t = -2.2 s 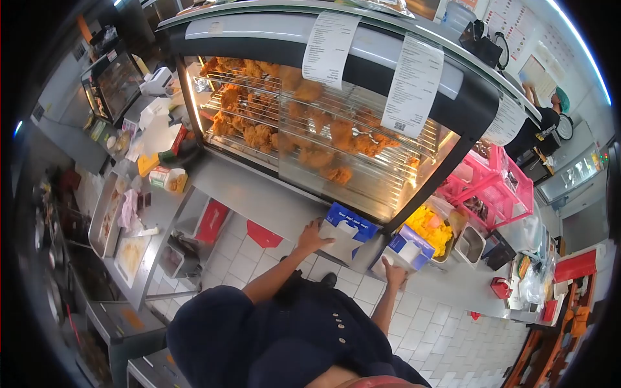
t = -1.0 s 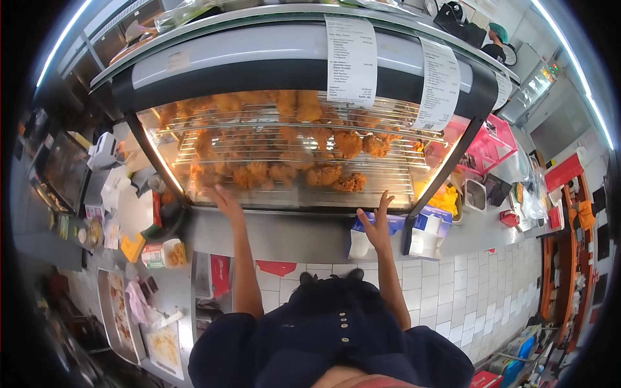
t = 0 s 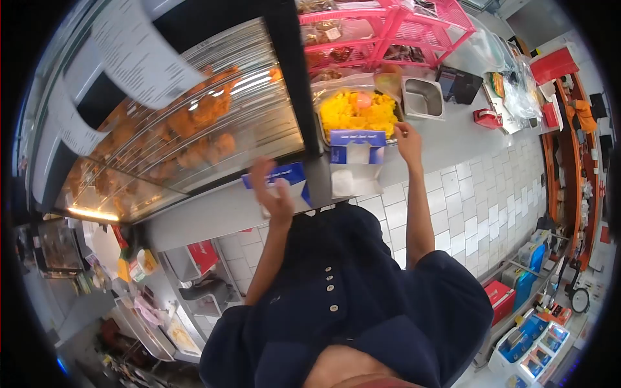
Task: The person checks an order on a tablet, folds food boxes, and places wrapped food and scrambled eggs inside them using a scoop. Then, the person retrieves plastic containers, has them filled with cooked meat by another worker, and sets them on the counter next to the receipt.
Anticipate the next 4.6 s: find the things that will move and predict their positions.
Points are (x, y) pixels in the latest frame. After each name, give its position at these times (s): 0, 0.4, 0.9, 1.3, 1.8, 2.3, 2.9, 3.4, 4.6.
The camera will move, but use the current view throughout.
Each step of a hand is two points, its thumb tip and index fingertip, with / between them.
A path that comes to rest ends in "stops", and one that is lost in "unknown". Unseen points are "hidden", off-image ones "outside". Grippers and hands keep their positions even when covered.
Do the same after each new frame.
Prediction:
blue and white food box: (356, 163) (360, 165) (361, 178) (361, 179) (359, 179) (361, 179) (362, 178) (360, 173) (361, 170)
pink scoop: (363, 100) (363, 98) (365, 96) (357, 110) (356, 104) (360, 106) (355, 113) (379, 110) (371, 177)
left hand: (282, 176)/(268, 159) (357, 147)/(358, 126) (363, 182)/(355, 169) (359, 183)/(346, 166) (356, 185)/(345, 170) (357, 184)/(347, 172) (359, 183)/(349, 169) (352, 164)/(353, 151) (354, 158)/(350, 136)
right hand: (397, 126)/(398, 125) (356, 109)/(364, 109) (370, 105)/(371, 101) (360, 105)/(360, 109) (358, 108)/(360, 109) (368, 106)/(366, 111) (355, 110)/(355, 109) (377, 104)/(376, 110) (382, 177)/(382, 186)

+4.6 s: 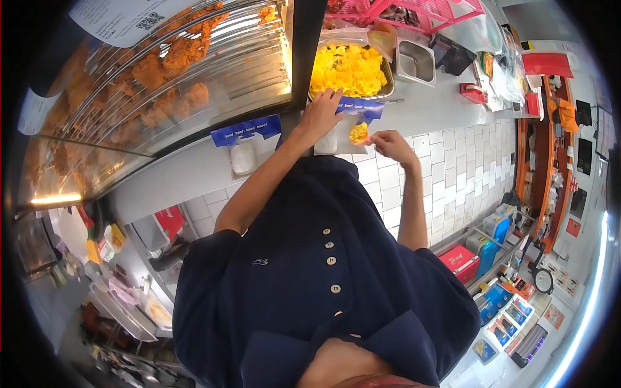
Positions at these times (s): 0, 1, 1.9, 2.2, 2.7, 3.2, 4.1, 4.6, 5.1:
pink scoop: (360, 135) (349, 128) (384, 108) (358, 81) (347, 65) (341, 68) (343, 67) (365, 63) (335, 67)
left hand: (342, 113)/(340, 90) (341, 114)/(335, 90) (339, 129)/(339, 110) (336, 137)/(337, 120) (338, 134)/(339, 118) stops
right hand: (370, 136)/(369, 145) (352, 132)/(356, 136) (400, 117)/(392, 122) (360, 75)/(366, 81) (347, 56)/(348, 63) (344, 72)/(347, 72) (341, 70)/(346, 72) (366, 62)/(364, 63) (333, 72)/(335, 71)

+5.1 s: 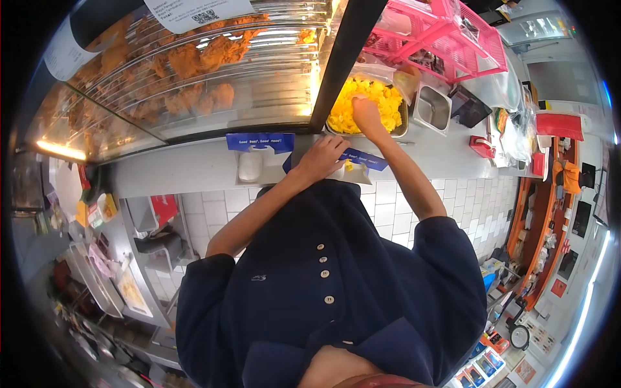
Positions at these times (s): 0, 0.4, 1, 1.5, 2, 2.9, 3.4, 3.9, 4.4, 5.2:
blue and white food box: (261, 157) (261, 157) (261, 157) (261, 157) (262, 158) (265, 152) (269, 154) (264, 157) (260, 156) (279, 162)
pink scoop: (357, 99) (364, 99) (362, 101) (390, 98) (331, 162) (273, 157) (269, 163) (377, 124) (364, 104) (364, 104)
left hand: (344, 161)/(348, 146) (344, 162)/(347, 146) (344, 162)/(348, 146) (347, 152)/(353, 134) (250, 168)/(246, 151) (251, 173)/(244, 154) (252, 171)/(247, 151) (252, 172)/(247, 149) (244, 181)/(239, 168) (428, 209)/(429, 207)
right hand: (354, 104)/(356, 103) (375, 100)/(373, 108) (364, 94)/(362, 96) (400, 103)/(393, 107) (346, 164)/(341, 170) (259, 169)/(264, 171) (267, 170)/(267, 173) (380, 133)/(381, 135) (407, 144)/(412, 142) (405, 176)/(401, 171)

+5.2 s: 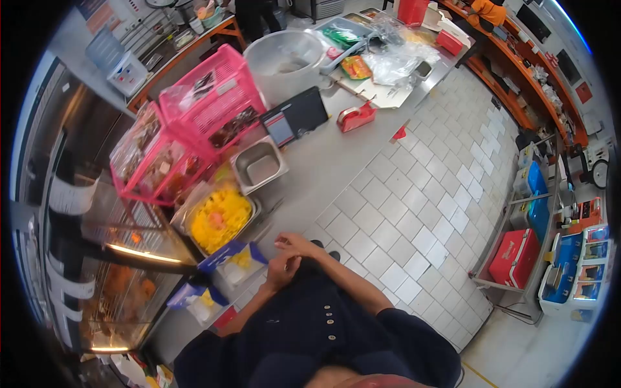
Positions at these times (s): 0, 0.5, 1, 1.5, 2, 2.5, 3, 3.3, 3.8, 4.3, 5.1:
clear plastic container stack: hidden hidden hidden (314, 49) (315, 50) (316, 52) (319, 55) (317, 51) (314, 48) (321, 41) (373, 26)
left hand: (301, 259)/(299, 257) (362, 150)/(356, 155) (360, 90)/(359, 94) (329, 48)/(319, 47) (327, 51)/(306, 53) (328, 57)/(313, 56) (330, 56)/(315, 57) (328, 53)/(311, 55) (320, 47)/(307, 49) (328, 44)/(313, 46) (384, 26)/(365, 20)
right hand: (278, 243)/(279, 238) (351, 78)/(350, 77) (311, 49)/(306, 48) (312, 50)/(308, 51) (315, 46)/(310, 48) (324, 52)/(306, 49) (322, 50)/(304, 53) (324, 47)/(305, 48) (322, 45)/(303, 46) (327, 33)/(309, 32) (387, 29)/(362, 19)

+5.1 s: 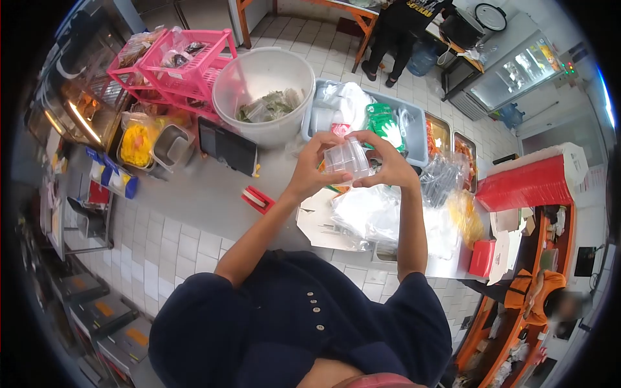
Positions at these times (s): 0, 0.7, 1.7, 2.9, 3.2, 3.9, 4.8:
clear plastic container stack: (340, 160) (307, 178) (326, 182) (239, 189) (261, 183) (317, 205) (246, 242)
clear plastic container: (357, 158) (339, 169) (346, 189) hidden hidden hidden (264, 244)
left hand: (349, 177)/(341, 142) (321, 191)/(317, 149) (340, 207)/(344, 164) (253, 194)/(245, 164) (279, 194)/(264, 160) (322, 227)/(322, 186) (253, 253)/(251, 227)
right hand: (357, 184)/(350, 137) (331, 204)/(334, 148) (335, 214)/(354, 168) (321, 97)/(322, 90) (317, 119)/(329, 94) (310, 232)/(333, 194) (257, 264)/(262, 218)

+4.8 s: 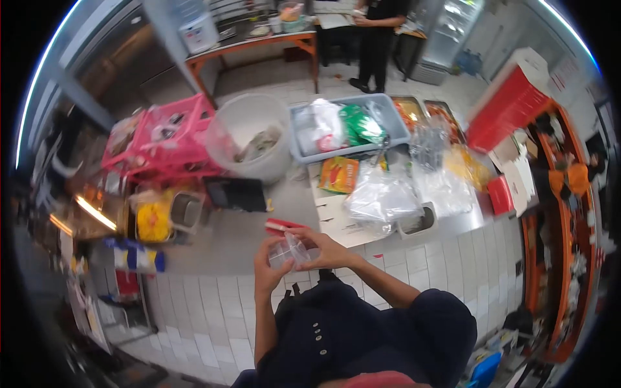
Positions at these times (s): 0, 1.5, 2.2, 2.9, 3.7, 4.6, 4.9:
clear plastic container stack: (283, 254) (148, 358) (115, 339) (106, 336) (106, 336) (101, 330) (94, 315)
clear plastic container: (299, 250) (147, 351) (115, 335) (108, 334) (108, 332) (109, 328) (108, 284)
left hand: (293, 262)/(283, 240) (149, 358)/(145, 351) (116, 341)/(114, 335) (110, 341)/(106, 332) (108, 341)/(104, 332) (98, 331)/(101, 323) (91, 316)/(94, 310)
right hand: (300, 269)/(289, 230) (152, 360)/(146, 347) (117, 343)/(114, 332) (106, 338)/(107, 329) (108, 337)/(108, 328) (107, 328)/(108, 318) (107, 286)/(109, 281)

